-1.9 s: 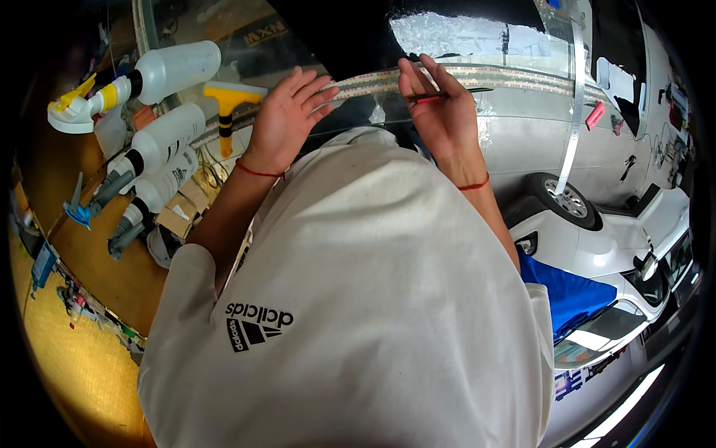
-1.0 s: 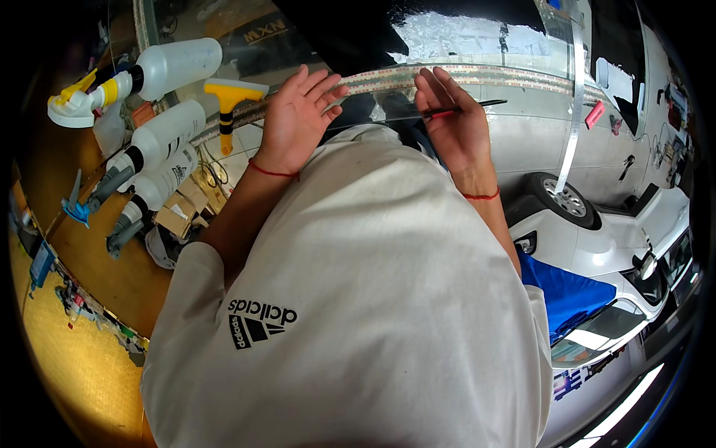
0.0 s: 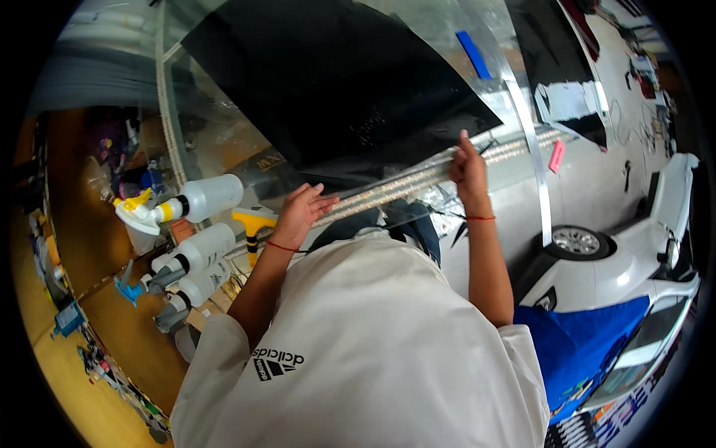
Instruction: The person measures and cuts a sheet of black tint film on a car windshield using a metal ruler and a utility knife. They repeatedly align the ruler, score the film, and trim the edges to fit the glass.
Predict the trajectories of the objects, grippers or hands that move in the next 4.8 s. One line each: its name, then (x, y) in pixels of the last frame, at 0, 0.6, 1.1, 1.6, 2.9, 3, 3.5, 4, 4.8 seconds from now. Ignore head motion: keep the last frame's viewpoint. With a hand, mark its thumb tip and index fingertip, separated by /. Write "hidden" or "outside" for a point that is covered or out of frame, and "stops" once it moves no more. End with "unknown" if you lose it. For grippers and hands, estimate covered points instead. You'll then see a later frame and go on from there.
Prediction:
large black tint film sheet: (341, 95) (321, 87) (350, 81) (312, 78) (332, 83) stops
slim black utility knife: (483, 150) (490, 122) (483, 68) (471, 20) (539, 218) (546, 219) (551, 252) (423, 259) hidden
long metal ruler: (526, 123) (526, 123) (526, 123) (526, 123) (510, 89) (518, 94) (528, 118) (451, 122) (406, 104)
blue-handled metal scraper: (479, 54) (479, 54) hidden hidden (480, 64) (478, 71) (488, 119) stops
left hand: (317, 186)/(317, 191) (217, 78)/(218, 87) (204, 64)/(197, 76) (183, 113)/(188, 119) (482, 81)/(467, 33) (477, 91)/(469, 42) (478, 122)/(471, 75) (438, 35)/(439, 14) (436, 28)/(447, 15)
right hand: (465, 133)/(465, 157) (467, 116)/(469, 127) (492, 71)/(504, 94) (446, 25)/(459, 37) (533, 218)/(545, 209) (540, 218)/(552, 209) (539, 243)/(547, 241) (409, 246)/(420, 251) (363, 214)/(357, 216)

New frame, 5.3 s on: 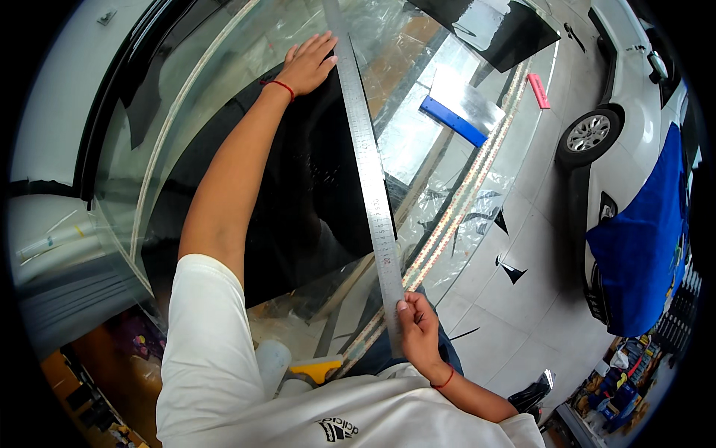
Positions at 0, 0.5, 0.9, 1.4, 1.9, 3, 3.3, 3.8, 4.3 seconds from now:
long metal ruler: (367, 162) (367, 163) (376, 198) (379, 210) (379, 213) (373, 178) (378, 202) (379, 205) (366, 135)
left hand: (332, 58)/(334, 38) (333, 57)/(334, 37) (331, 58)/(331, 40) (328, 50)/(330, 32) (328, 49)/(329, 31) (331, 62)/(330, 41) (328, 54)/(328, 35) (329, 50)/(330, 32) (371, 114)/(358, 75)
right hand: (401, 304)/(396, 301) (402, 302)/(397, 299) (416, 338)/(413, 344) (414, 337)/(414, 344) (414, 337)/(416, 343) (412, 336)/(414, 342) (412, 335)/(415, 343) (412, 335)/(415, 342) (487, 302)/(481, 282)

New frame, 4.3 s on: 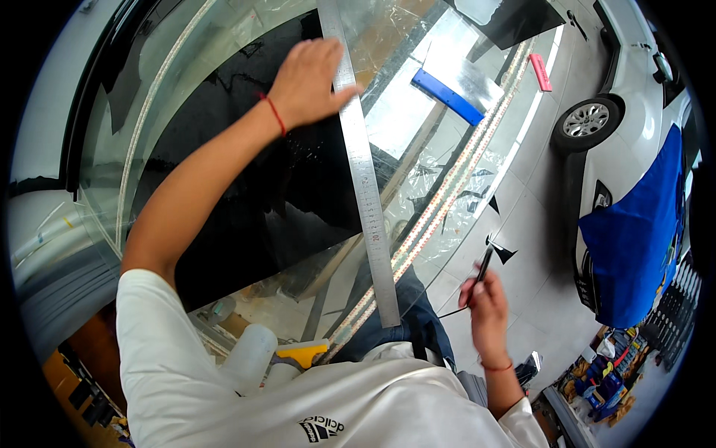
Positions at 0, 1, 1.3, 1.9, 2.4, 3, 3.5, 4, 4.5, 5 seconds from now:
slim black utility knife: (483, 267) (355, 18) (356, 20) (347, 14) (343, 14) (341, 16) (357, 79) (377, 170) (404, 279) (400, 303)
left hand: (355, 87)/(341, 46) (350, 170)/(335, 77) (349, 171)/(335, 77) (353, 163)/(338, 77) unknown
right hand: (478, 287)/(472, 267) (357, 26)/(362, 23) (357, 29)/(359, 25) (346, 18)/(346, 15) (342, 18)/(346, 19) (335, 16)/(341, 21) (339, 30)/(347, 35) (376, 181)/(375, 162) (405, 294)/(407, 275) (389, 307)/(402, 312)

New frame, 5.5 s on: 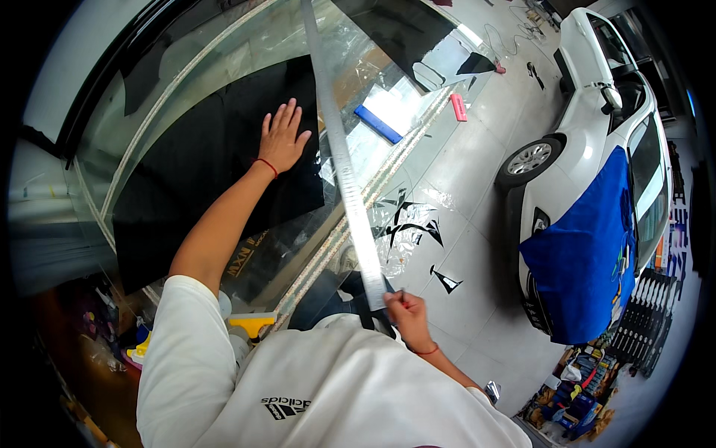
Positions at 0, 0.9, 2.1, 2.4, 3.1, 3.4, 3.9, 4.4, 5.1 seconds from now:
large black tint film sheet: (224, 168) (224, 168) (224, 168) (224, 168) (224, 168) (224, 168) (224, 168) (224, 168) (230, 190)
slim black utility knife: (399, 297) (471, 239) (476, 232) (489, 223) (348, 184) (372, 189) (393, 185) (355, 193) (339, 153)
long metal ruler: (339, 151) (401, 129) (415, 146) stops
left hand: (307, 132)/(297, 108) (332, 113)/(317, 85) (342, 134)/(327, 103) (396, 248)/(398, 216) (339, 237)/(339, 241) (307, 224)/(310, 225) (300, 226)/(318, 228) (293, 222)/(315, 223) (304, 208)/(303, 224)
right hand: (386, 295)/(389, 309) (463, 235)/(462, 252) (468, 230)/(462, 238) (478, 216)/(473, 217) (336, 189)/(345, 191) (359, 204)/(362, 207) (369, 178)/(361, 185) (337, 185)/(329, 191) (317, 171)/(322, 177)

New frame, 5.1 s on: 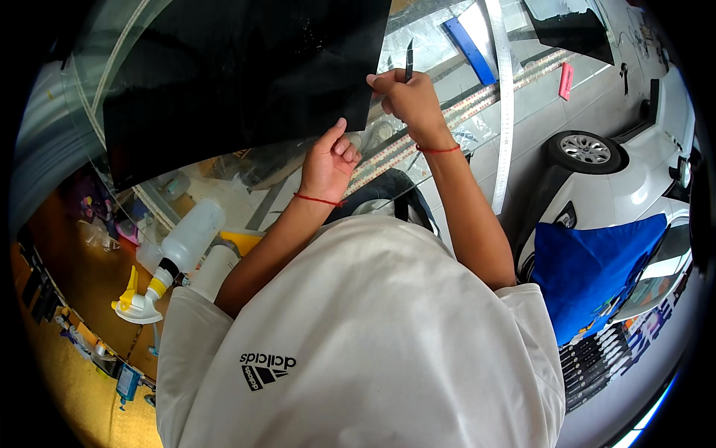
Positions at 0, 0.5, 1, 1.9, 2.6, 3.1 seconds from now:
large black tint film sheet: (246, 73) (250, 58) (255, 51) (254, 33) (260, 37) (259, 43)
slim black utility knife: (408, 65) (413, 30) (426, 35) outside outside outside
right hand: (371, 78)/(376, 87) (377, 34)/(380, 52) (393, 35)/(388, 46) outside outside outside/(403, 3)

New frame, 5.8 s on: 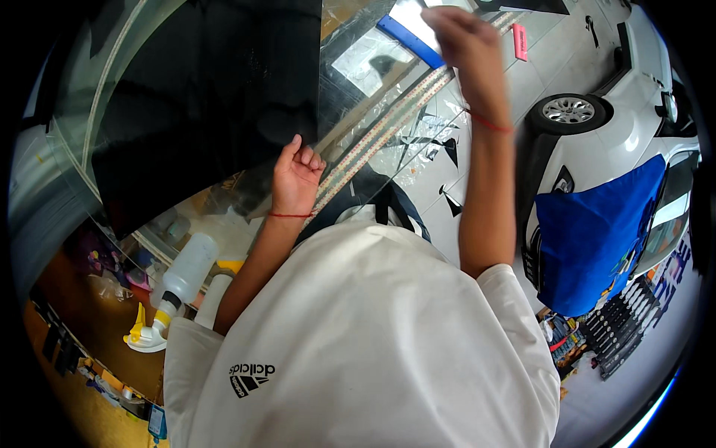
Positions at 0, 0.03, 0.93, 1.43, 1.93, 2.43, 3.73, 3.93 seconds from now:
large black tint film sheet: (213, 95) (214, 97) (223, 86) (225, 87) (221, 93) (210, 97) (213, 103) (214, 103)
slim black utility knife: hidden hidden (499, 48) (496, 89) (485, 153) (397, 38) (352, 1) outside
right hand: (442, 26)/(439, 37) (466, 32)/(462, 43) (483, 53)/(488, 56) (480, 223)/(472, 234) (464, 155)/(455, 151) (400, 43)/(387, 35) (331, 14)/(345, 21) (329, 13)/(339, 20)

